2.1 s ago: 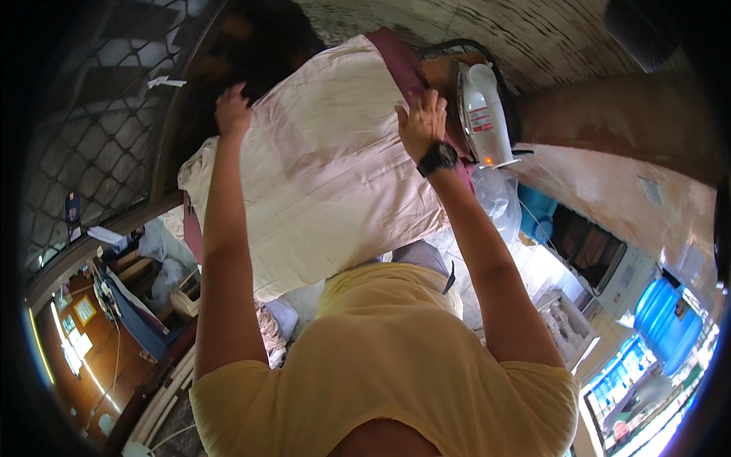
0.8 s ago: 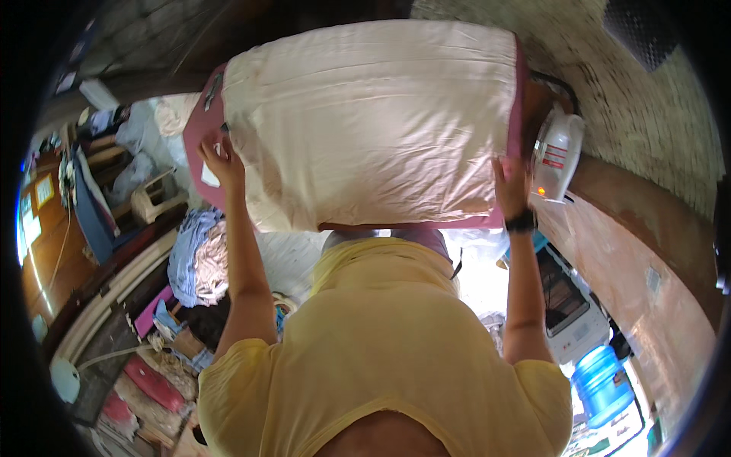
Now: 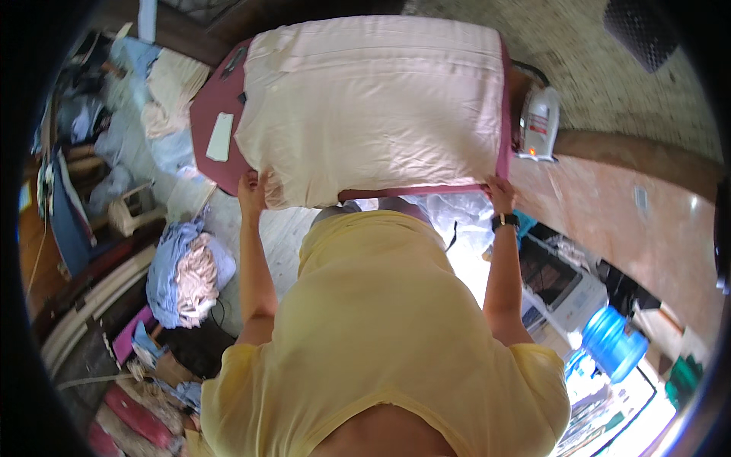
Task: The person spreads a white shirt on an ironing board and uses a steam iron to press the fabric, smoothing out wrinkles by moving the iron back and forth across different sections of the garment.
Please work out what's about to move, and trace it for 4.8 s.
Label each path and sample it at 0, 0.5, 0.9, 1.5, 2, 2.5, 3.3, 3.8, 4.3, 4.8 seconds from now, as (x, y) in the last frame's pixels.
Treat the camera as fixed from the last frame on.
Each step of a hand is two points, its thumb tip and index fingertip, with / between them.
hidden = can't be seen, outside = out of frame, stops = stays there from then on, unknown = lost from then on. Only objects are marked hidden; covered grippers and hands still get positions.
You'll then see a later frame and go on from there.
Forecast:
white shirt: (371, 105) (393, 102) (395, 99) (419, 97) (407, 120) (403, 115) (402, 117) (372, 103) (367, 110) (370, 115)
white steam iron: (539, 123) (539, 123) (539, 123) (531, 119) (494, 156) (494, 162) (497, 136) (474, 169) (452, 168) (453, 167)
left hand: (257, 170)/(251, 174) (289, 151)/(278, 144) (479, 141)/(494, 135) (486, 169)/(504, 157) (488, 83)/(499, 85) (480, 85)/(487, 77) (485, 68)/(492, 62) (346, 191)/(347, 177) (310, 209)/(314, 195) (326, 199)/(325, 193)
right hand: (486, 177)/(488, 179) (486, 183)/(490, 186) (479, 184)/(483, 187) (541, 104)/(549, 113) (490, 151)/(500, 157) (486, 160)/(498, 171) (494, 125)/(504, 135) (465, 170)/(477, 173) (446, 176)/(452, 168) (444, 186)/(445, 159)

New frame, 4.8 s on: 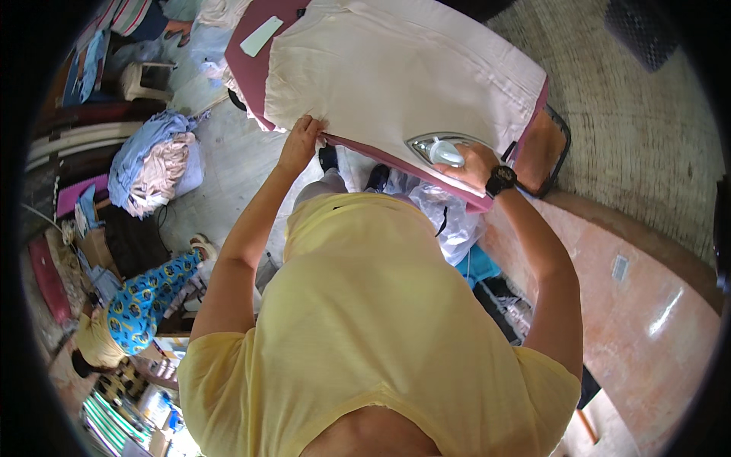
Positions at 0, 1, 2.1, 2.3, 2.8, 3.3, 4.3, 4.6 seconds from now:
white shirt: (400, 80) (376, 56) (383, 48) (387, 44) (370, 84) (361, 78) (376, 74) (374, 74)
white steam iron: (451, 157) (383, 104) (315, 67) (322, 68) (355, 36) (369, 38) (371, 27) (369, 27)
left hand: (319, 133)/(321, 127) (278, 78)/(276, 72) (290, 47)/(282, 43) (287, 46)/(281, 42) (289, 42)/(282, 46) (298, 38)/(293, 29) (327, 41)/(326, 29) (331, 45)/(329, 31)
right hand: (435, 167)/(447, 149) (373, 99)/(388, 92) (293, 66)/(321, 55) (300, 62)/(329, 50) (330, 27)/(357, 23) (335, 19)/(367, 22) (338, 17)/(369, 12) (336, 16)/(365, 10)

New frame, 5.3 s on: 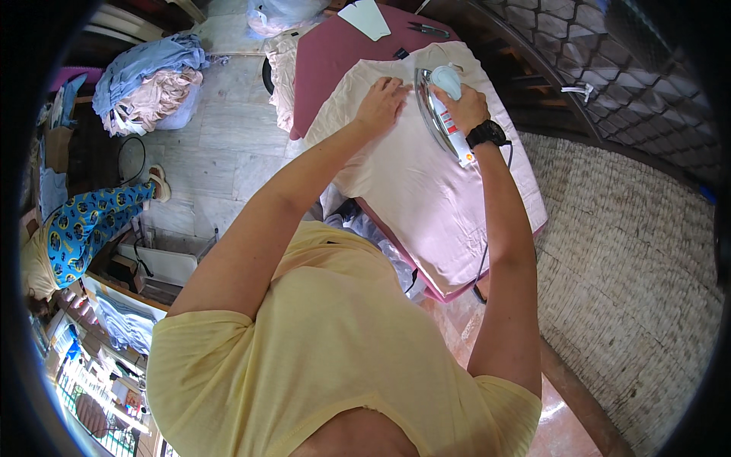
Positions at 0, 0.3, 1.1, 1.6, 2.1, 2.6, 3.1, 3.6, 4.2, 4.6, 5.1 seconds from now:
white shirt: (423, 160) (425, 161) (425, 162) (421, 157) (415, 159) (411, 159) (404, 163) (402, 165) (399, 170) (430, 161) (440, 186)
white steam iron: (445, 113) (443, 114) (428, 116) (399, 97) (382, 92) (369, 95) (356, 90) (350, 98) (362, 105) (404, 216) (388, 196)
left hand: (404, 103)/(410, 89) (400, 101)/(408, 89) (367, 68)/(356, 61) (356, 59)/(345, 58) (334, 90)/(327, 92) (329, 101)/(317, 106) (322, 96)/(315, 101) (314, 94)/(305, 96) (316, 109)/(304, 110) (317, 118)/(305, 116) (351, 190)/(353, 181)
right hand: (431, 90)/(454, 95) (427, 95)/(450, 95) (417, 105)/(436, 101) (387, 90)/(414, 86) (370, 87)/(396, 78) (358, 89)/(385, 80) (340, 90)/(366, 79) (337, 100)/(362, 87) (343, 102)/(370, 95) (391, 215)/(409, 205) (373, 182)/(388, 184)

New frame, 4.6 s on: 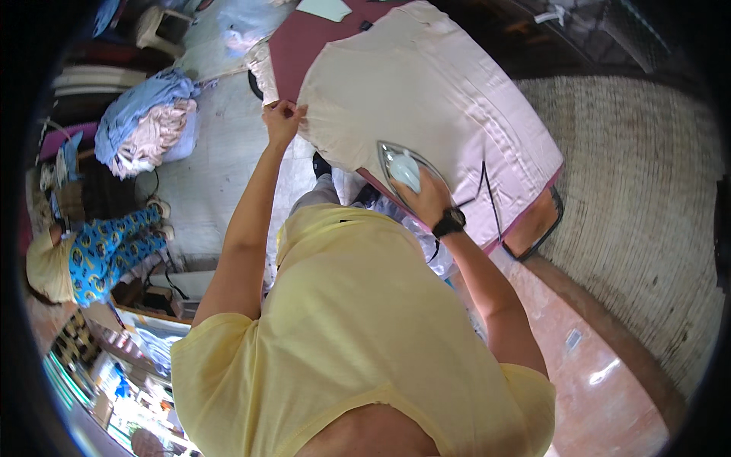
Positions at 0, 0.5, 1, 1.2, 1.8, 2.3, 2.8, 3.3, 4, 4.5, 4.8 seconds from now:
white shirt: (423, 120) (435, 139) (449, 143) (444, 140) (428, 128) (428, 124) (425, 127) (438, 124) (428, 125) stops
white steam iron: (409, 179) (388, 164) (388, 161) (432, 182) (424, 197) (433, 193) (398, 186) (392, 165) (468, 209) (471, 242) (505, 225)
left hand: (305, 109)/(294, 110) (352, 167)/(352, 157) (325, 138)/(333, 126) (358, 157)/(368, 143) (296, 90)/(283, 88) (342, 148)/(337, 129) (343, 160)/(346, 155) (350, 102)/(362, 86) (364, 122)/(377, 101) (412, 178)/(435, 168) (417, 190)/(439, 183)
right hand: (395, 180)/(413, 169) (369, 151)/(386, 152) (369, 157)/(386, 151) (427, 171)/(430, 174) (400, 206)/(414, 191) (411, 206)/(424, 188) (380, 199)/(396, 185) (379, 160)/(390, 165) (485, 210)/(476, 221) (485, 238)/(486, 246) (520, 214)/(517, 227)

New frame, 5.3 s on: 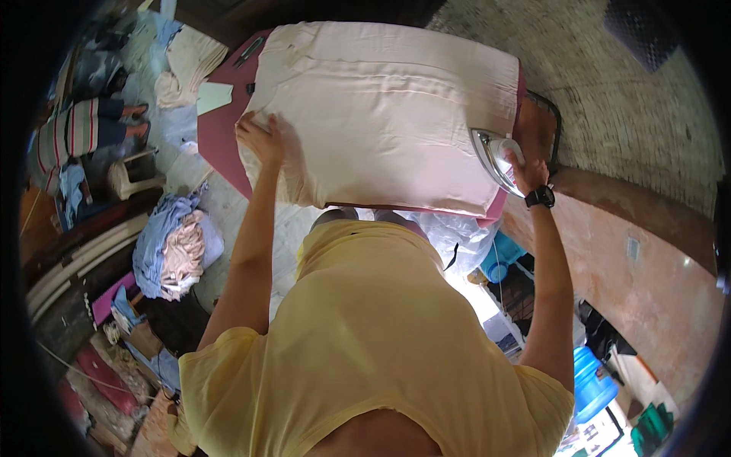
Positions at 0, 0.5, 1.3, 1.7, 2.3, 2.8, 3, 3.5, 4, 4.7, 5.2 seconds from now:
white shirt: (377, 120) (383, 118) (394, 102) (380, 120) (385, 106) (383, 116) (366, 121) (360, 130) (371, 113) stops
white steam iron: (501, 161) (496, 145) (338, 122) (468, 155) (381, 138) (480, 135) (402, 113) (302, 110) (266, 131) (465, 127) (438, 144)
left hand: (282, 116)/(261, 110) (268, 108)/(256, 107) (262, 105)/(253, 107) (261, 107)/(252, 106) (259, 105)/(250, 107) (259, 105)/(251, 104) (260, 102)/(252, 101) (242, 119)/(233, 127) (229, 142)/(226, 144) (325, 135)/(323, 122) (317, 133)/(315, 121)
right hand: (504, 152)/(516, 149) (510, 128)/(511, 136) (320, 111)/(333, 121) (469, 150)/(472, 149) (371, 129)/(380, 135) (480, 123)/(485, 119) (389, 115)/(405, 94) (285, 125)/(302, 98) (245, 151)/(263, 123) (452, 132)/(465, 110) (421, 146)/(440, 134)

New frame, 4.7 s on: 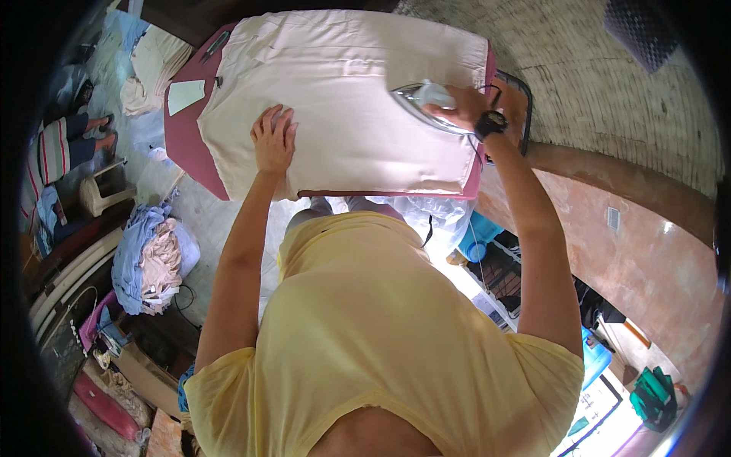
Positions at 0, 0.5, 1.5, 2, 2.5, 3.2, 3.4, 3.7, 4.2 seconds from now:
white shirt: (337, 105) (337, 105) (355, 121) (359, 117) (363, 110) (350, 94) stops
white steam iron: (436, 107) (410, 125) (450, 170) (449, 168) (459, 167) (473, 134) (472, 143) (472, 148) (459, 182)
left hand: (293, 126)/(290, 112) (285, 123)/(283, 112) (450, 130)/(459, 132) (461, 113)/(466, 115) (455, 90)/(464, 86) (430, 123)/(447, 109) (425, 127)/(438, 108) (428, 126)/(440, 109) (360, 158)/(369, 148)
right hand: (423, 113)/(435, 91) (393, 129)/(411, 116) (435, 173)/(455, 179) (437, 171)/(451, 177) (448, 168)/(464, 174) (473, 122)/(483, 138) (473, 128)/(483, 141) (476, 129)/(486, 141) (445, 193)/(457, 173)

